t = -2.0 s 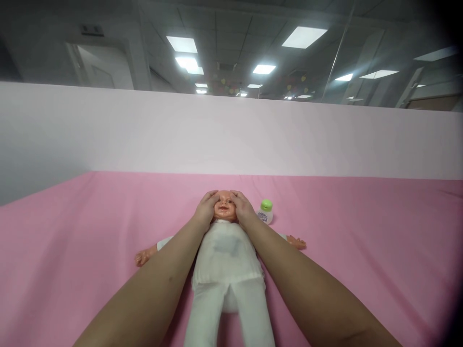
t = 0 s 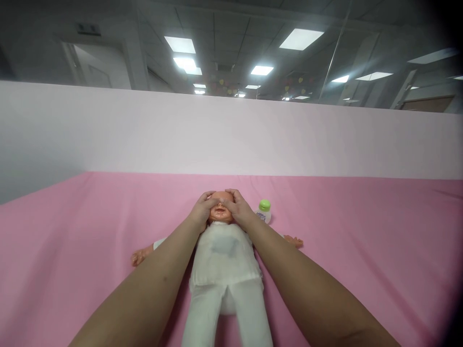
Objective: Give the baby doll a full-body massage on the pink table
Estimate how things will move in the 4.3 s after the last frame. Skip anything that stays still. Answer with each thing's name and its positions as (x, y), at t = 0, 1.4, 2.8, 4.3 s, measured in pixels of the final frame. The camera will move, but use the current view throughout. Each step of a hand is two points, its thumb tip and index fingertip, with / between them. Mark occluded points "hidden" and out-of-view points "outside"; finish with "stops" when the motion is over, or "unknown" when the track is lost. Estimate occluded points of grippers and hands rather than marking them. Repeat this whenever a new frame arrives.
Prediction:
left hand: (221, 199)/(217, 193) (210, 202)/(213, 211) (211, 202)/(215, 204) unknown
right hand: (221, 199)/(225, 190) (230, 204)/(229, 201) stops

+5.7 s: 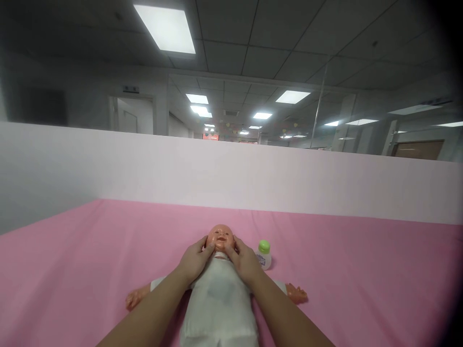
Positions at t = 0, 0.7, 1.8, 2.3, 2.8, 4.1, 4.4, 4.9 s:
right hand: (228, 244)/(230, 235) (227, 245)/(230, 234) (229, 245)/(232, 237) (237, 240)/(233, 238) (227, 247)/(234, 239) (232, 243)/(231, 240) (238, 240)/(233, 243) (257, 249)/(252, 236)

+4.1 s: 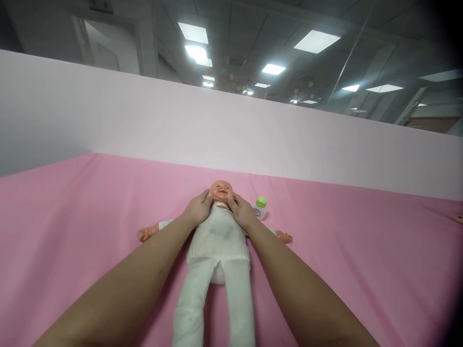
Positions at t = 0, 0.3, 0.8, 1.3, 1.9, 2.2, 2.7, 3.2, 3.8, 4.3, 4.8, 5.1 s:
baby doll in white clothes: (219, 249) (218, 249) (217, 248) (214, 257) stops
small lotion bottle with green cap: (260, 208) (260, 208) (256, 208) (252, 207) (249, 209) (247, 208) (251, 210) stops
right hand: (229, 196)/(227, 194) (234, 194)/(229, 197) (253, 201)/(248, 191) (260, 210)/(254, 195) (253, 210)/(249, 197) (247, 210)/(244, 194) (204, 244)/(210, 201) (206, 237)/(222, 195) (201, 248)/(213, 200) (207, 238)/(209, 205) (199, 247)/(209, 202) (205, 234)/(208, 212)

